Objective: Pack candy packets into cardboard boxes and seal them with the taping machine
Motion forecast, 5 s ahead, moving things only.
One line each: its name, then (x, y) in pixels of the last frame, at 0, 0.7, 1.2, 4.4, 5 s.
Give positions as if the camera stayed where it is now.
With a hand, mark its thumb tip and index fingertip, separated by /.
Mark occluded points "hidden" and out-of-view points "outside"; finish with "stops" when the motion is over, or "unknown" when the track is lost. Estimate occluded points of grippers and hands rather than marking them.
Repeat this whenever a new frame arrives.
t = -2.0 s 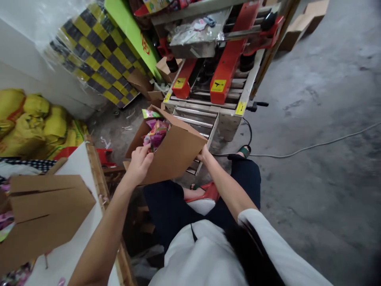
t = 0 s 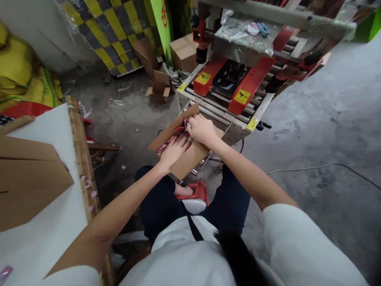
cardboard box of candy packets: (186, 143) (188, 142) (191, 142) (190, 136) (193, 135)
left hand: (187, 149)/(192, 138) (187, 158)/(172, 145) (190, 153)/(170, 132) (181, 117)/(170, 109) (190, 123)/(181, 112)
right hand: (189, 123)/(190, 123) (185, 133)/(185, 131) (182, 133)/(182, 132) (187, 132)/(185, 132) (194, 151)/(200, 122)

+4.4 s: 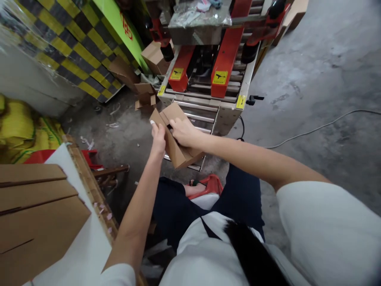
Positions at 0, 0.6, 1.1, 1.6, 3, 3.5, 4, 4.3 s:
cardboard box of candy packets: (177, 137) (178, 135) (184, 100) (184, 80) hidden hidden hidden hidden
cardboard box of candy packets: (36, 237) (36, 237) (36, 237) (36, 237) hidden (187, 134) (181, 135) (180, 136)
left hand: (164, 121)/(154, 117) (176, 124)/(165, 115) (170, 94)/(168, 87) (152, 218)/(155, 211) unknown
right hand: (174, 134)/(174, 134) (185, 150)/(183, 120) (178, 129)/(179, 105) (168, 152)/(163, 140) unknown

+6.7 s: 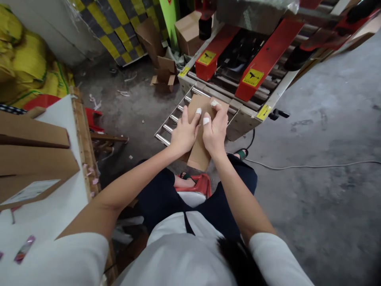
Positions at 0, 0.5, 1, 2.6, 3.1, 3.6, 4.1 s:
cardboard box of candy packets: (202, 131) (203, 111) hidden hidden hidden hidden hidden
cardboard box of candy packets: (33, 175) (33, 175) (33, 175) (121, 134) (213, 125) (203, 128) (195, 128)
left hand: (201, 125)/(198, 112) (191, 116)/(194, 104) (84, 196)/(83, 190) (71, 201)/(81, 201) (171, 142)/(173, 141) (200, 145)/(202, 121) (192, 139)/(198, 118)
right hand: (205, 120)/(209, 102) (185, 139)/(193, 113) unknown

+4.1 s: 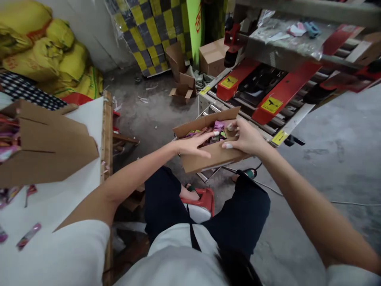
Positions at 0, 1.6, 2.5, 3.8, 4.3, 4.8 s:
cardboard box of candy packets: (210, 141) (213, 143) (240, 104) hidden hidden hidden
cardboard box of candy packets: (48, 147) (48, 147) (48, 147) (142, 142) (215, 145) (206, 146)
left hand: (212, 154)/(218, 134) (216, 144)/(218, 131) (136, 177)/(138, 171) unknown
right hand: (221, 143)/(228, 128) (222, 124)/(231, 106) (214, 109)/(229, 89) (163, 161)/(156, 160) (253, 150)/(254, 129) (227, 165)/(217, 140)

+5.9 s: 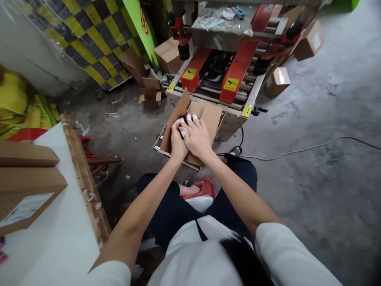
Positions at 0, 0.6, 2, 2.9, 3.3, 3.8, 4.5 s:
cardboard box of candy packets: (192, 131) (196, 132) (185, 93) hidden hidden hidden hidden
cardboard box of candy packets: (29, 197) (29, 197) outside (118, 184) (164, 140) (210, 126) (197, 139)
left hand: (188, 130)/(184, 122) (182, 118)/(194, 113) outside (144, 212)/(162, 194) (201, 143)/(204, 142) (189, 151)/(178, 128) (184, 151)/(176, 146)
right hand: (185, 132)/(182, 122) (191, 128)/(185, 121) (172, 137)/(170, 124) unknown

